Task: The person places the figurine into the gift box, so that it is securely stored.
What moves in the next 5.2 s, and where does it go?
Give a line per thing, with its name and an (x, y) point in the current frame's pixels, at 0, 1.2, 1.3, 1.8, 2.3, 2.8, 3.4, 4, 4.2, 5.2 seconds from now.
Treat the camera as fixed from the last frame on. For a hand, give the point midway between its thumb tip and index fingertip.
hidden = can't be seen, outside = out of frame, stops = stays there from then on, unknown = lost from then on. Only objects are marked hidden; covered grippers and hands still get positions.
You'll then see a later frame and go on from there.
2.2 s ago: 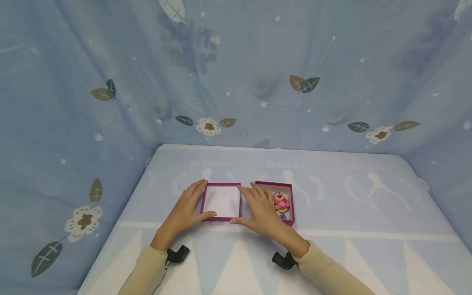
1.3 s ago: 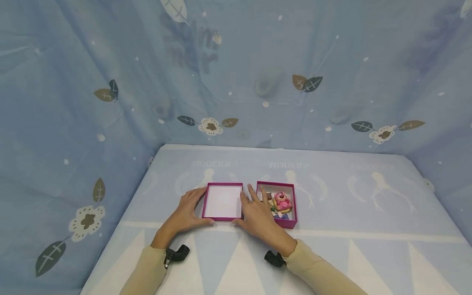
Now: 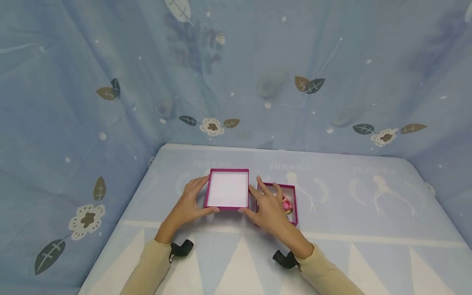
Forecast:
magenta gift box lid: (227, 189) (265, 174) (268, 176) (272, 176) (272, 174) (274, 172) (277, 171) (278, 172) (278, 173) (279, 177)
left hand: (212, 193) (247, 179) (250, 181) (253, 182) (253, 181) (254, 181) (255, 182) stops
right hand: (242, 199) (281, 186) (283, 187) (287, 187) (288, 186) (290, 183) (293, 180) stops

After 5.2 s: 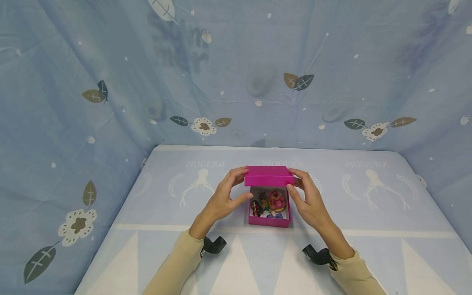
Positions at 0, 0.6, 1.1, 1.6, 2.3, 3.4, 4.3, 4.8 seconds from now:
magenta gift box lid: (268, 175) (268, 175) (268, 176) (270, 181) (269, 194) (268, 196) (269, 196) (270, 200)
left hand: (248, 184) (247, 184) (250, 185) (252, 192) (252, 206) (253, 210) (253, 211) (255, 214)
right hand: (287, 179) (286, 181) (283, 183) (283, 193) (281, 207) (281, 210) (281, 210) (282, 215)

